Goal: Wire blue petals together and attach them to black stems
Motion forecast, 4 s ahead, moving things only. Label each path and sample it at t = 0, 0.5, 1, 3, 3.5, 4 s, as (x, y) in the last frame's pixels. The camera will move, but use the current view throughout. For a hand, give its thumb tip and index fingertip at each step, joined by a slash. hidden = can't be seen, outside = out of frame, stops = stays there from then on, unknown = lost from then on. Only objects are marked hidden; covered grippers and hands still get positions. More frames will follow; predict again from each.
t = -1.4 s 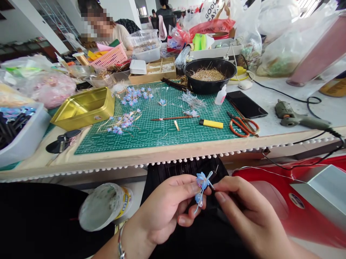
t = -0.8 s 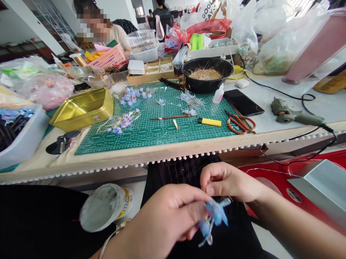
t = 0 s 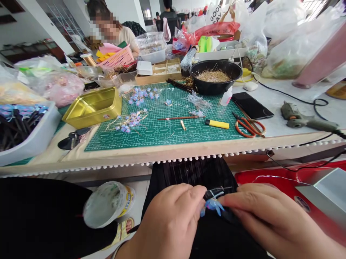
blue petal flower sprig on a black stem: (213, 202) (219, 206) (223, 209) (217, 203) (216, 200) (215, 197)
left hand: (195, 197)/(206, 191) (202, 197)/(219, 195) (207, 202)/(222, 204) (205, 196)/(223, 191) unknown
right hand: (238, 206)/(221, 200) (229, 204)/(226, 219) (230, 204)/(223, 200) unknown

